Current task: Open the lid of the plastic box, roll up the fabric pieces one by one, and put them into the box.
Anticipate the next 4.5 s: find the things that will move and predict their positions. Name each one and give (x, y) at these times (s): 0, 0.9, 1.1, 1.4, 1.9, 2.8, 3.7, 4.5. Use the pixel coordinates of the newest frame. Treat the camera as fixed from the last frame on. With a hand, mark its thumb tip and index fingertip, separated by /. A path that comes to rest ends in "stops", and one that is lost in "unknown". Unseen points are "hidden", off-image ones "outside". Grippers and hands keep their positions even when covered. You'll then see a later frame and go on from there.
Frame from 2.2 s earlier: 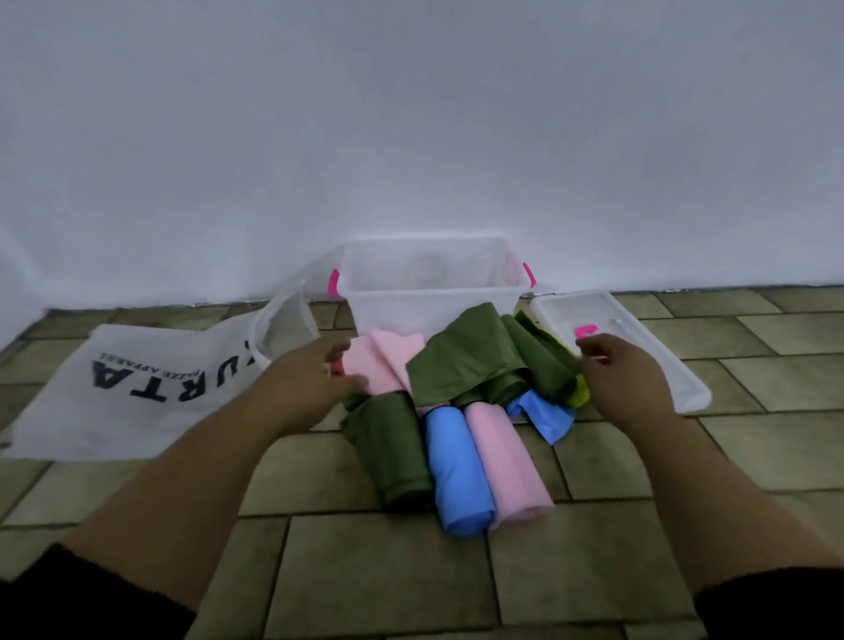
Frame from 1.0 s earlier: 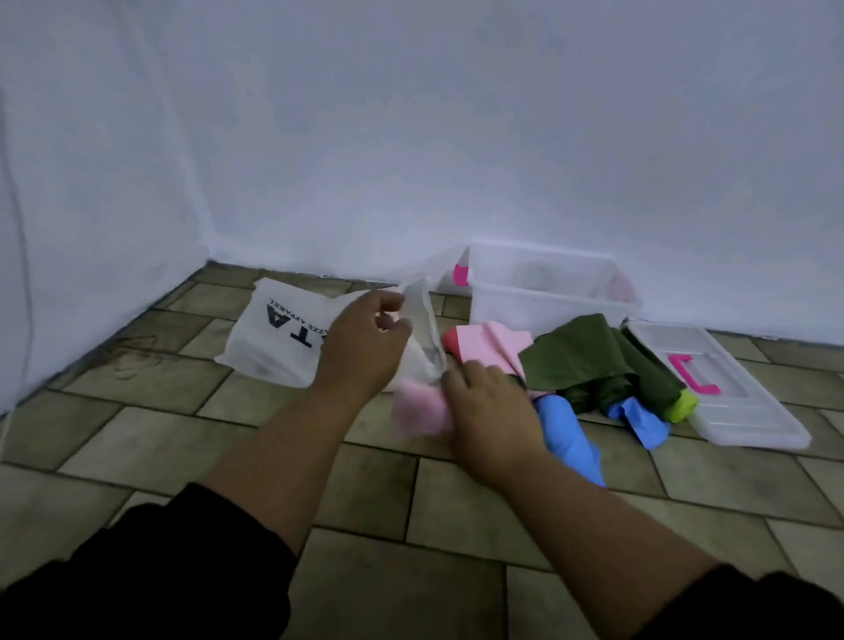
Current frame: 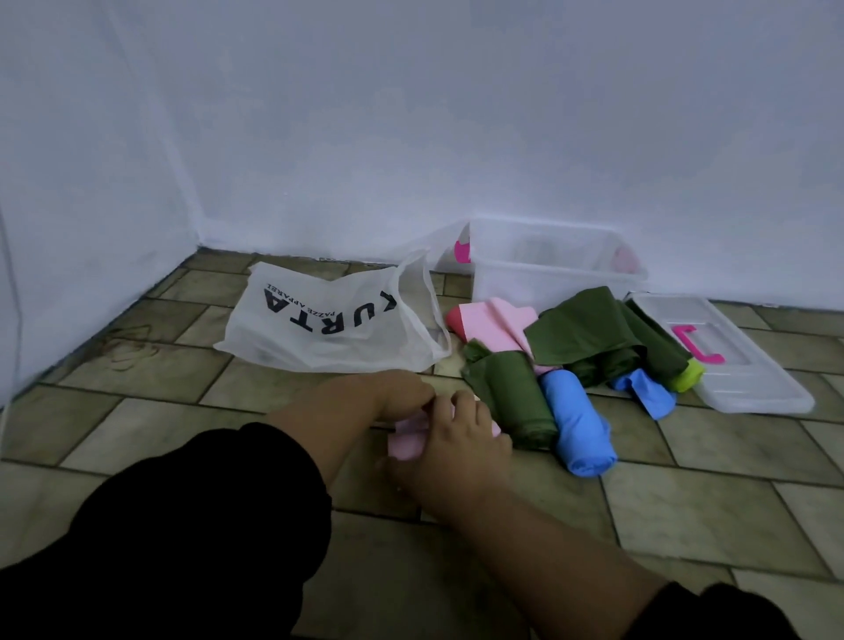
pink fabric roll: (414, 441) (430, 462) (427, 471) (443, 477) (449, 478) (453, 457) (441, 439) (490, 346)
left hand: (422, 398)/(415, 402) (451, 409)/(452, 393) (464, 407)/(465, 419) (457, 407)/(466, 426) (454, 413)/(462, 427) (439, 440)/(444, 426) (427, 408)/(390, 383) (490, 307)/(474, 280)
right hand: (390, 452)/(434, 415) (401, 503)/(431, 457) (403, 505)/(426, 440) (475, 498)/(449, 460) (479, 492)/(472, 461) (480, 472)/(474, 435) (472, 447)/(473, 433) (498, 337)/(491, 332)

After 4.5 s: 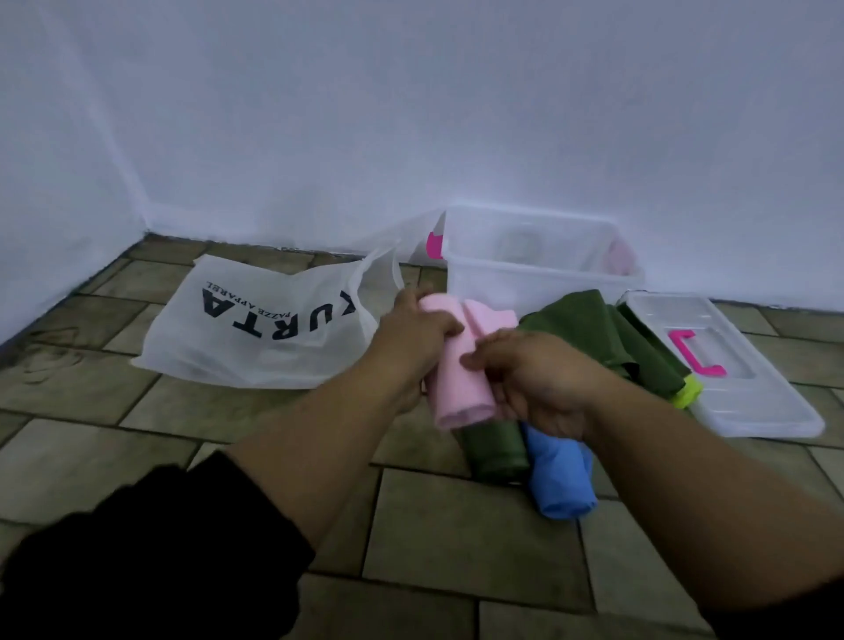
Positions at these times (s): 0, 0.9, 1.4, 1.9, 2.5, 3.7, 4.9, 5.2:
pink fabric roll: (456, 366) hidden hidden (467, 254) stops
blue fabric roll: (561, 471) (561, 471) (561, 471) (548, 457) (490, 400) (372, 477) (389, 442) (380, 424)
left hand: (455, 321)/(439, 286) (479, 245)/(435, 226) (483, 248)/(434, 224) (424, 461)/(402, 408) (397, 379)/(381, 366) (401, 420)/(398, 434) (375, 432)/(376, 414) (368, 410)/(331, 387)
right hand: (460, 361)/(454, 353) (482, 265)/(478, 274) (482, 246)/(478, 249) (530, 441)/(561, 420) (470, 404)/(492, 351) (413, 496)/(392, 430) (413, 460)/(401, 419) (406, 443)/(405, 419)

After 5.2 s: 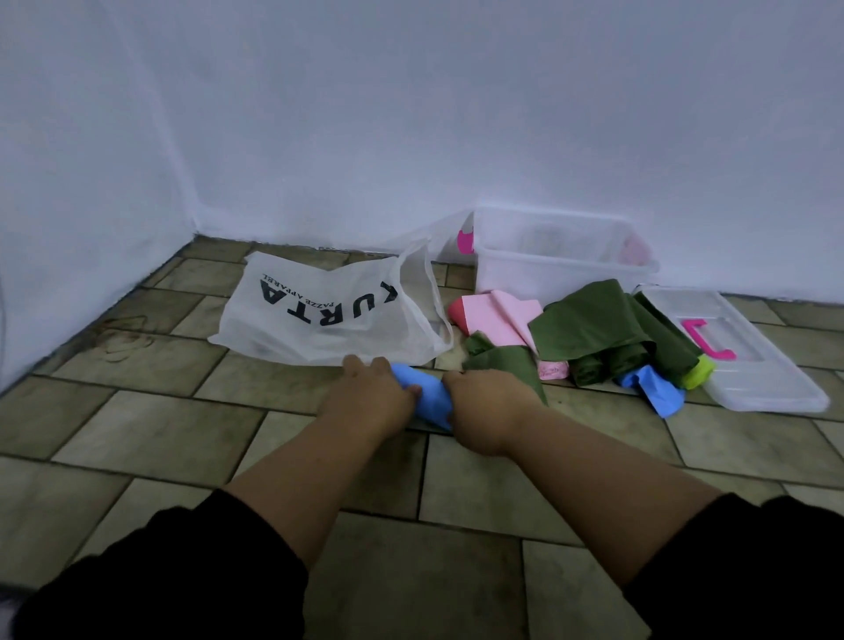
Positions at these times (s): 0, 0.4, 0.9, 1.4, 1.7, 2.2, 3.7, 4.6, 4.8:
blue fabric roll: (425, 395) (441, 412) (536, 280) (537, 251) (512, 253) (524, 246) stops
dark green fabric roll: (506, 363) (506, 363) (506, 363) (506, 363) (506, 363) (506, 363) (506, 444) (493, 458) (492, 456)
left hand: (414, 382)/(378, 364) (438, 371)/(412, 340) (540, 237)/(508, 224) (519, 252)/(471, 222) (519, 251)/(473, 222) (510, 256)/(487, 255) (518, 419)/(509, 416) (501, 414)/(507, 396) (503, 415)/(502, 412)
right hand: (451, 407)/(449, 388) (442, 424)/(450, 416) (552, 276)/(533, 278) (540, 259)/(541, 259) (520, 265)/(528, 270) (561, 244)/(560, 253) (541, 470)/(541, 445) (545, 477)/(513, 437) (538, 472)/(522, 434)

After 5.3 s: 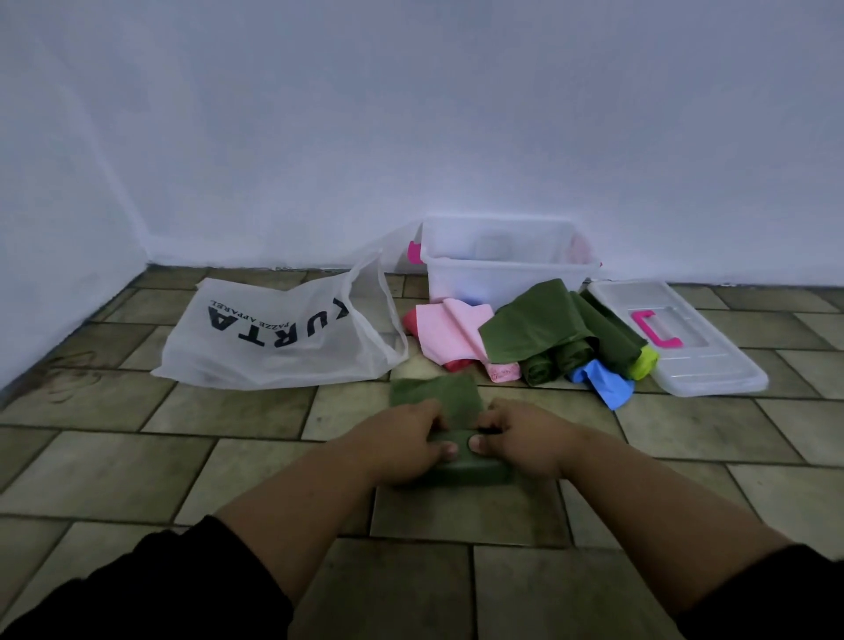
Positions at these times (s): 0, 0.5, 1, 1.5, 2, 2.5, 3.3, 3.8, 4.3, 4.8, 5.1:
dark green fabric roll: (455, 446) (460, 435) (453, 431) (457, 433) (492, 352) (527, 232) (489, 260) stops
dark green fabric roll: (612, 333) (612, 333) (612, 333) (612, 333) (612, 333) (612, 333) (612, 333) (612, 333) (609, 331) (463, 422) (464, 452)
left hand: (456, 447)/(446, 426) (458, 443)/(442, 423) (439, 413)/(435, 406) (444, 385)/(407, 364) (499, 316)/(448, 270) (471, 255)/(421, 232) (474, 255)/(428, 227) (486, 278)/(455, 245) (462, 440)/(440, 379) (416, 317)/(414, 294) (460, 426)/(473, 423)
right hand: (466, 440)/(466, 443) (472, 457)/(480, 426) (466, 446)/(458, 401) (456, 428)/(468, 436) (498, 358)/(493, 347) (527, 241)/(531, 241) (507, 285)/(507, 290) (618, 309)/(625, 311) (610, 338)/(614, 342) (483, 456)/(480, 410) (499, 463)/(480, 418)

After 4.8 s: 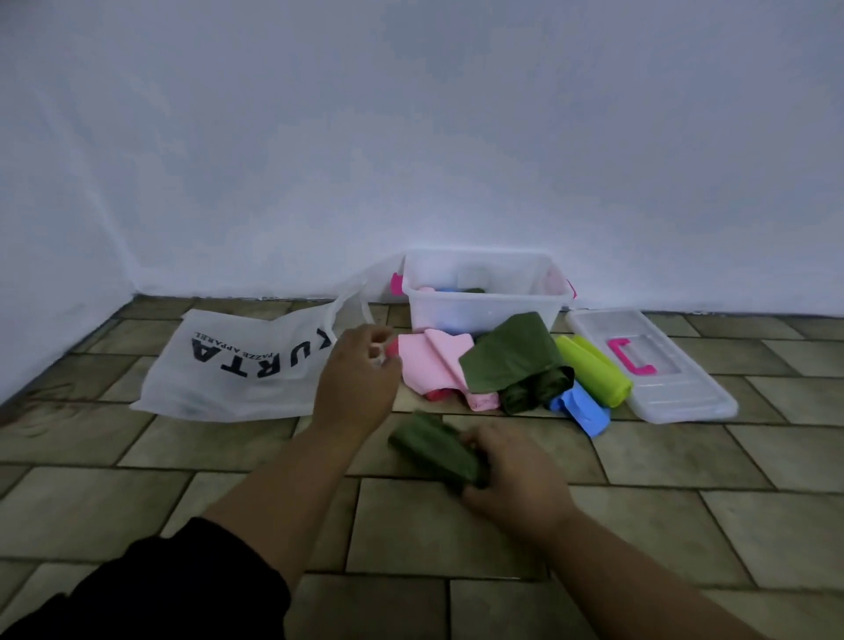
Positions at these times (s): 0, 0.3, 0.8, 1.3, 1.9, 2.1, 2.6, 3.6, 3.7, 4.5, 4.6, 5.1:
dark green fabric roll: (442, 451) (443, 483) (423, 484) (412, 493) (426, 492) (430, 493) (437, 478) (437, 459) (447, 438) (492, 294) stops
left hand: (394, 348)/(392, 327) (437, 457)/(451, 453) (425, 443)/(425, 456) (425, 456)/(431, 456) (417, 458)/(440, 449) (418, 458)/(446, 442) (426, 465)/(419, 461) (443, 411)/(431, 379) (453, 393)/(440, 358) (449, 286)/(400, 266) stops
right hand: (459, 486)/(457, 440) (475, 494)/(457, 448) (448, 499)/(428, 452) (370, 517)/(432, 437) (429, 518)/(437, 471) (455, 507)/(443, 478) (441, 463)/(458, 469) (437, 451)/(461, 469) (447, 427)/(451, 436) (500, 306)/(505, 311) (502, 309)/(505, 312) (524, 272)/(512, 271)

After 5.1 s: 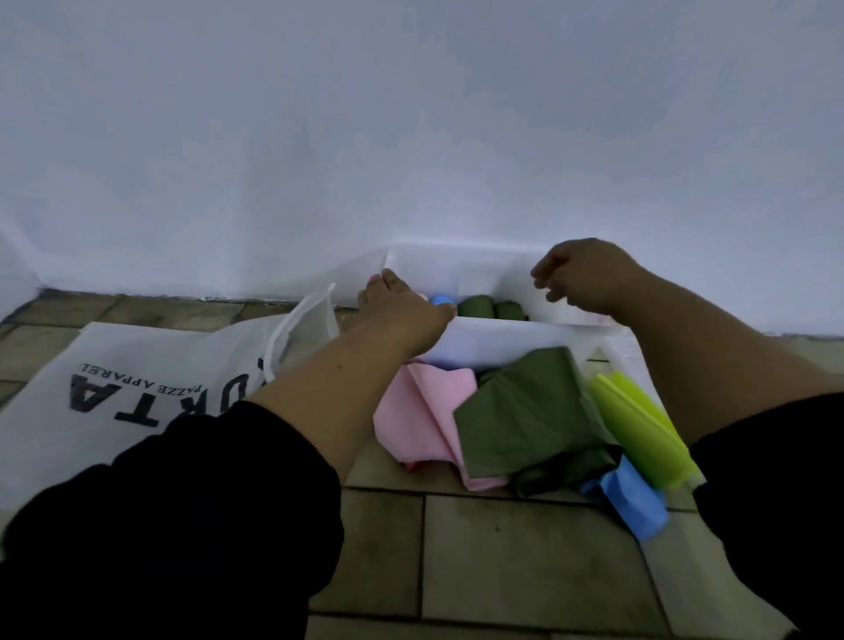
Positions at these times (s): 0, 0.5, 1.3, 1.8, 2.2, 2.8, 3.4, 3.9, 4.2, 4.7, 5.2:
lime green fabric roll: (642, 429) (617, 409) (447, 606) (453, 618) (464, 611) (457, 584) (457, 595) (564, 280) (539, 295) (525, 312) (539, 313)
left hand: (450, 300)/(381, 265) (386, 591)/(373, 509) (393, 519)/(419, 499) (374, 574)/(439, 566) (429, 569)/(455, 532) (425, 530)/(387, 498) (465, 503)/(453, 463) (469, 277)/(422, 235) (467, 303)/(436, 264) stops
right hand: (552, 287)/(533, 283) (605, 429)/(645, 411) outside/(448, 590) outside/(477, 617) outside/(470, 571) (476, 624)/(484, 579) (452, 602)/(468, 573) (566, 268)/(578, 271) (542, 300)/(551, 302) (544, 314)/(549, 320) (549, 286)/(534, 283)

